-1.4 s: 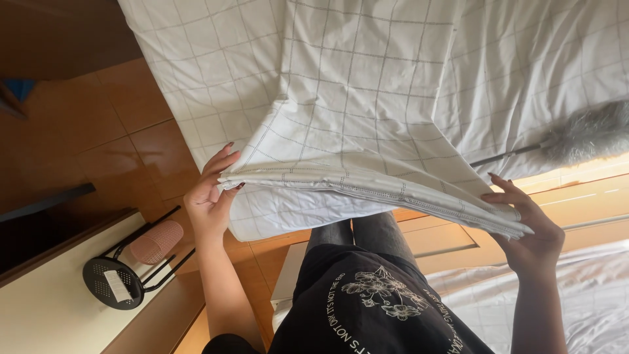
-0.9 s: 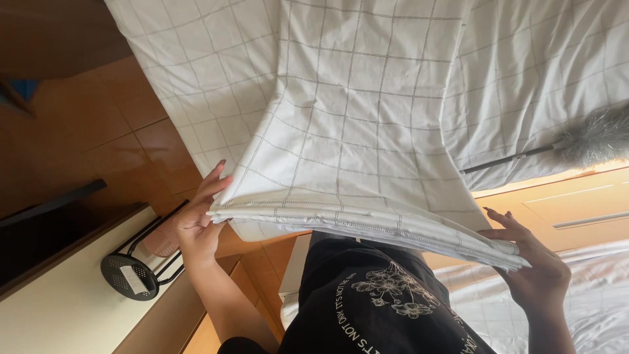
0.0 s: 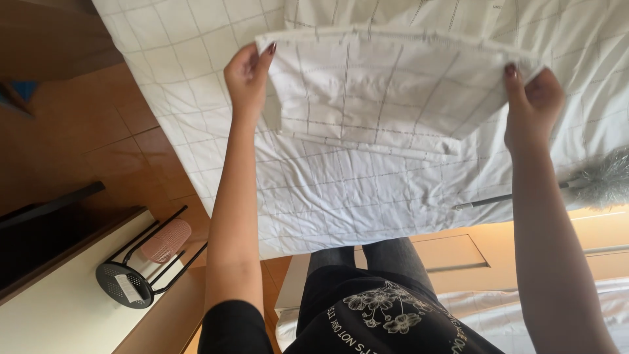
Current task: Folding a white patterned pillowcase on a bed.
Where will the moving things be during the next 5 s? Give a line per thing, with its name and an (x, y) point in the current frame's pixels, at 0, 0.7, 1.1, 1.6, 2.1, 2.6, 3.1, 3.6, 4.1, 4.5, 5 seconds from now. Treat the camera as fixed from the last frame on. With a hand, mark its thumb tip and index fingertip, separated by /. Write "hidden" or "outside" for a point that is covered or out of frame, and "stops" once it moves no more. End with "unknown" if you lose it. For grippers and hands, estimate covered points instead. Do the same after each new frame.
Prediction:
white grid-patterned pillowcase: (378, 87) (388, 91) (370, 134) (369, 121) (375, 98) (378, 92) (383, 96) (383, 94) (383, 93) (385, 89) (386, 87)
left hand: (270, 52)/(270, 49) (263, 86)/(261, 88) (249, 222)/(249, 224) (247, 189)/(244, 186) (267, 64)/(270, 64) (288, 49)/(282, 41) (300, 119)/(296, 122) (292, 120)/(291, 119) (295, 131)/(282, 130) (292, 124)/(289, 127) (297, 129)/(276, 132)
right hand: (509, 75)/(514, 78) (482, 127)/(492, 109) (470, 254)/(473, 234) (464, 231)/(474, 209) (475, 105)/(482, 100) (450, 121)/(468, 104) (444, 153)/(444, 144) (451, 155)/(448, 146) (448, 167)/(454, 164) (451, 175)/(468, 156) (462, 169)/(468, 159)

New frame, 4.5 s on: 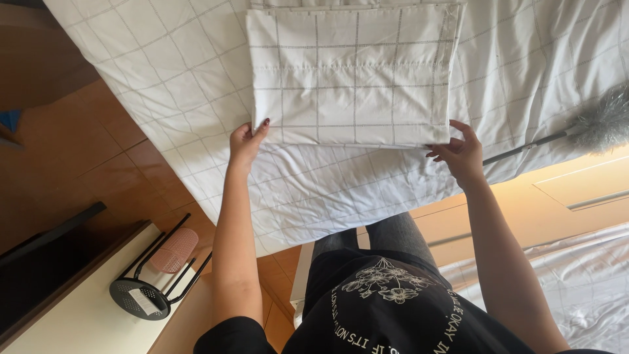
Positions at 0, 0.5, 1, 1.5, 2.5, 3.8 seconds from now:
left hand: (268, 124)/(266, 129) (275, 129)/(254, 136) (324, 118)/(329, 124) (358, 115)/(351, 125) (318, 99)/(319, 94) (262, 131)/(267, 130)
right hand: (433, 148)/(446, 126) (443, 140)/(447, 129) (463, 111)/(450, 126) (421, 109)/(413, 114) (439, 95)/(433, 91) (434, 131)/(427, 127)

